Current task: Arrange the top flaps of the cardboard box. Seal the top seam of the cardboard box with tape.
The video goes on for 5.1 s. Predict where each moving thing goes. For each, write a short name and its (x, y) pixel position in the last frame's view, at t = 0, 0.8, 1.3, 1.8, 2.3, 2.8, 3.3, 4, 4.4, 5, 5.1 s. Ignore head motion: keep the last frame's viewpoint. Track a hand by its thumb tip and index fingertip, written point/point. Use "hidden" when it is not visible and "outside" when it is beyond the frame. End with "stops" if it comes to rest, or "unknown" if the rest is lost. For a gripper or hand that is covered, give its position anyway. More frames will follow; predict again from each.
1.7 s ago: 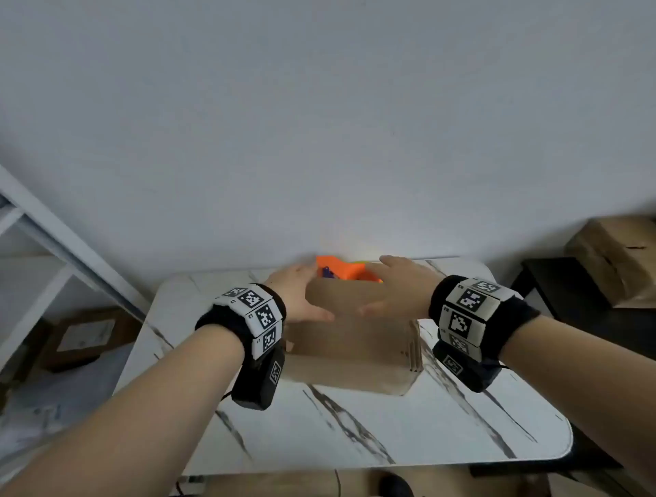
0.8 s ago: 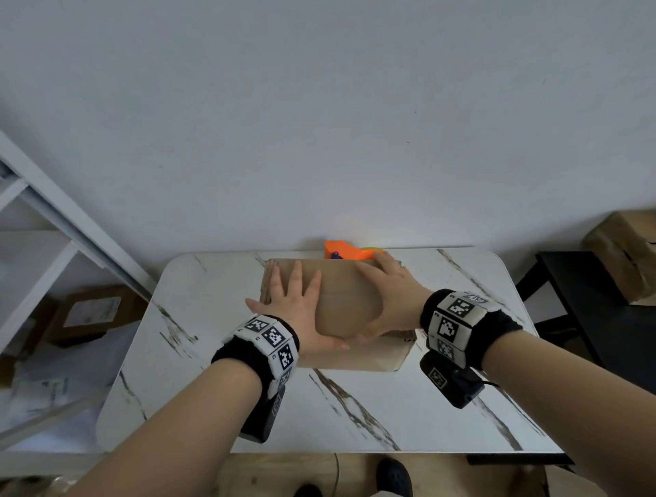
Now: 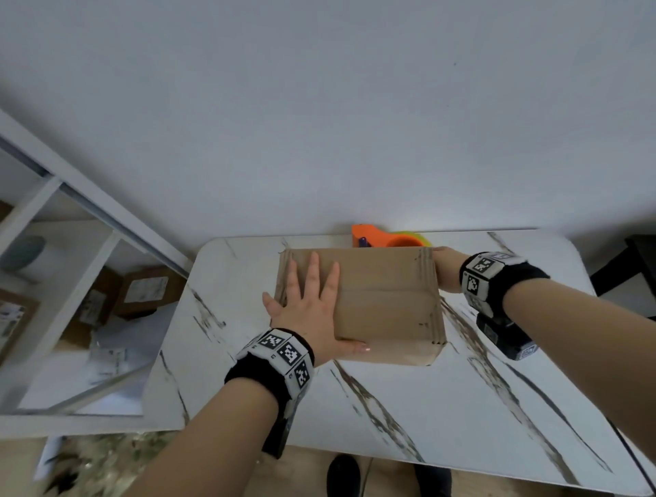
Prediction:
brown cardboard box: (361, 303) (352, 305) (351, 296) (348, 282) (357, 281) (356, 281) (357, 280) (365, 291) stops
orange and purple tape dispenser: (387, 239) (433, 247) (478, 274) (474, 298) (482, 295) (475, 290) (478, 291) (413, 229) (333, 251) (308, 259) (308, 255)
left hand: (370, 346)/(333, 263) (354, 350)/(314, 271) (357, 340)/(310, 265) (357, 320)/(322, 256) (333, 283)/(283, 248) (370, 301)/(340, 253) (369, 298)/(340, 251) (324, 203)/(339, 202) (273, 220)/(281, 229) (262, 239)/(264, 242) (261, 240)/(261, 247)
right hand: (431, 271)/(419, 270) (426, 295)/(435, 285) (451, 301)/(462, 291) (469, 299)/(473, 293) (441, 264)/(426, 279) (440, 305)/(472, 305) (447, 311)/(460, 319) (427, 173)/(459, 208) (352, 196)/(381, 227) (308, 212)/(344, 239) (309, 209)/(343, 233)

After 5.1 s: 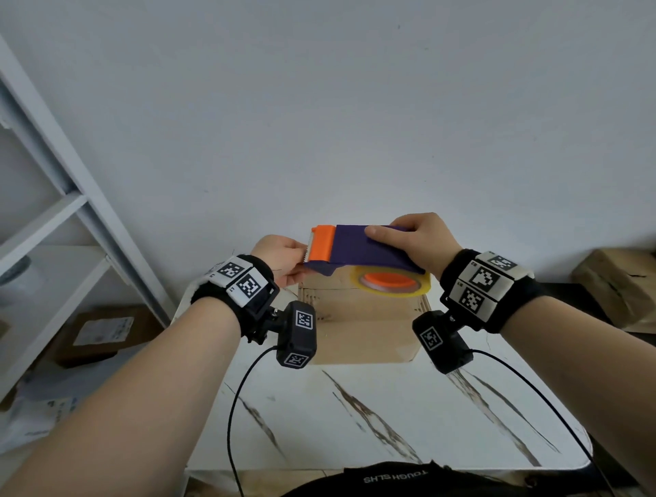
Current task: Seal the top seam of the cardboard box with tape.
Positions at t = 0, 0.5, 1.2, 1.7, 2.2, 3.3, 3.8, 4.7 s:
orange and purple tape dispenser: (369, 256) (395, 256) (386, 259) (407, 269) (391, 267) (386, 269) stops
left hand: (303, 257)/(311, 260) (311, 259)/(318, 264) (323, 256)/(327, 254) (249, 274)/(249, 276) (270, 285)/(259, 286) (297, 283)/(277, 305) (296, 285)/(289, 309) (314, 287)/(297, 276)
right hand: (364, 228)/(385, 247) (388, 227)/(411, 244) (381, 231)/(396, 247) (400, 245)/(418, 258) (381, 238)/(394, 250) (379, 242)/(393, 254) stops

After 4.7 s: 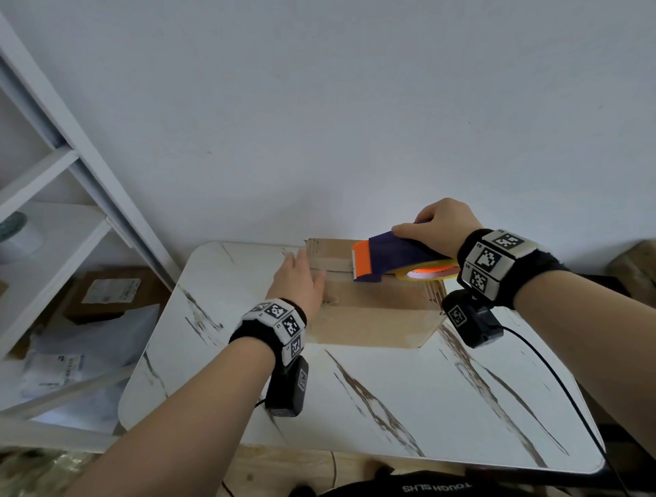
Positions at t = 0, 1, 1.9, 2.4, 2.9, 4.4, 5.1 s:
brown cardboard box: (371, 296) (373, 298) (374, 294) (368, 291) (325, 289) stops
orange and purple tape dispenser: (403, 256) (407, 253) (458, 257) (460, 257) (405, 260) (443, 264) (441, 272)
left hand: (321, 267)/(304, 253) (375, 310)/(344, 251) (374, 311)/(350, 254) (413, 310)/(389, 261) (359, 304)/(341, 256) (384, 307)/(364, 262) (396, 309)/(372, 265)
right hand: (395, 225)/(411, 238) (411, 210)/(429, 230) (456, 229)/(484, 243) (458, 227)/(483, 244) (402, 228)/(420, 242) (447, 238)/(462, 249) (449, 246)/(464, 261)

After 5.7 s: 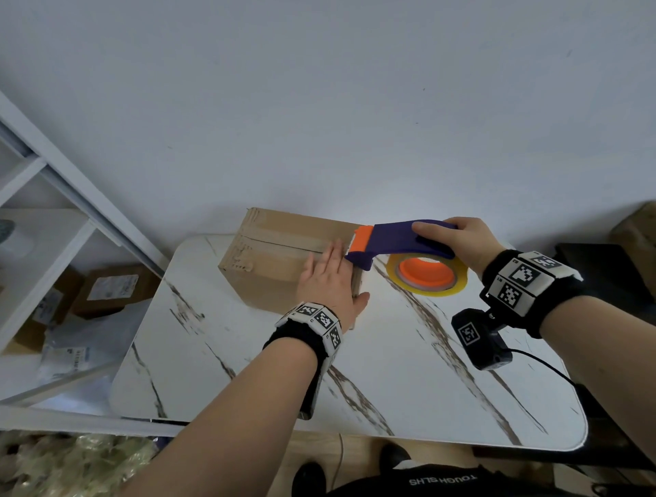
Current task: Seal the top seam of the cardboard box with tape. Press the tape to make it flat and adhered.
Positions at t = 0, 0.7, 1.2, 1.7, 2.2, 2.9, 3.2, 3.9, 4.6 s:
brown cardboard box: (293, 263) (301, 265) (304, 266) (302, 266) (299, 265) (296, 261) (302, 261) (316, 262) (313, 257)
orange and purple tape dispenser: (406, 252) (450, 274) (430, 279) (408, 268) (414, 276) (421, 277) (405, 278) (390, 312) (415, 315)
left hand: (366, 287)/(349, 246) (359, 275)/(346, 239) (366, 281)/(370, 246) (358, 280)/(366, 243) (360, 283)/(366, 246) (359, 285)/(367, 247) (352, 296)/(370, 262) (306, 301)/(326, 278) (314, 299)/(321, 264)
right hand: (411, 225)/(427, 238) (444, 252)/(453, 266) (420, 257)/(439, 272) (394, 233)/(425, 243) (404, 245)/(435, 256) (417, 265)/(437, 282) (403, 276)/(423, 288) (390, 287)/(387, 281) (333, 316)/(336, 294)

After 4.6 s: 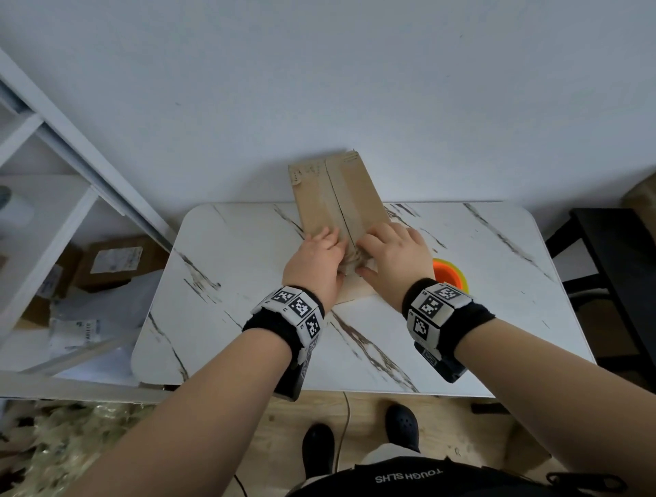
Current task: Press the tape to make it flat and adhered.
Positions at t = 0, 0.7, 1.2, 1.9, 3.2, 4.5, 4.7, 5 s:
brown cardboard box: (340, 220) (344, 225) (339, 234) (322, 256) (325, 260) (323, 257) (325, 253) (327, 246)
left hand: (342, 263)/(348, 228) (333, 272)/(332, 226) (333, 258)/(326, 224) (335, 275)/(333, 234) (305, 276)/(287, 226) (341, 291)/(324, 231) (370, 292)/(357, 234) (408, 288)/(392, 229)
right hand: (361, 280)/(363, 258) (364, 296)/(359, 269) (352, 278)/(352, 241) (366, 283)/(352, 241) (342, 283)/(377, 234) (345, 295)/(379, 257) (370, 302)/(384, 249) (409, 297)/(400, 254)

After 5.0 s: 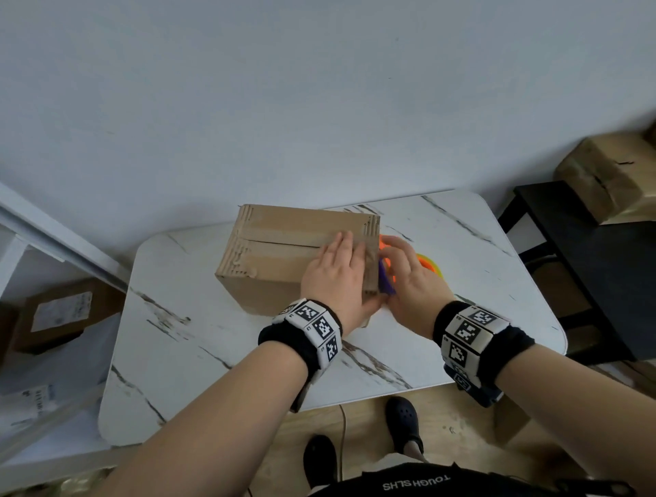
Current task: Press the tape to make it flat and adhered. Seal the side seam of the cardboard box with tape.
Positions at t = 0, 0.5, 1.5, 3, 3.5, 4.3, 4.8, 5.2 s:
brown cardboard box: (300, 260) (301, 246) (294, 250) (268, 248) stops
orange and purple tape dispenser: (404, 266) (409, 264) (407, 266) (321, 230) (332, 247) (345, 272) (349, 262) (346, 252)
left hand: (387, 289)/(362, 232) (361, 284)/(359, 246) (348, 289)/(343, 264) (262, 246)/(266, 235) (259, 232)/(272, 228) (186, 280)/(175, 275) (206, 286)/(195, 274) (212, 281)/(202, 268)
right hand: (389, 297)/(373, 256) (386, 298)/(376, 279) (413, 285)/(391, 269) (336, 232)/(345, 191) (331, 201)/(351, 181) (330, 237)/(365, 251) (334, 229)/(367, 239) (329, 221)/(360, 231)

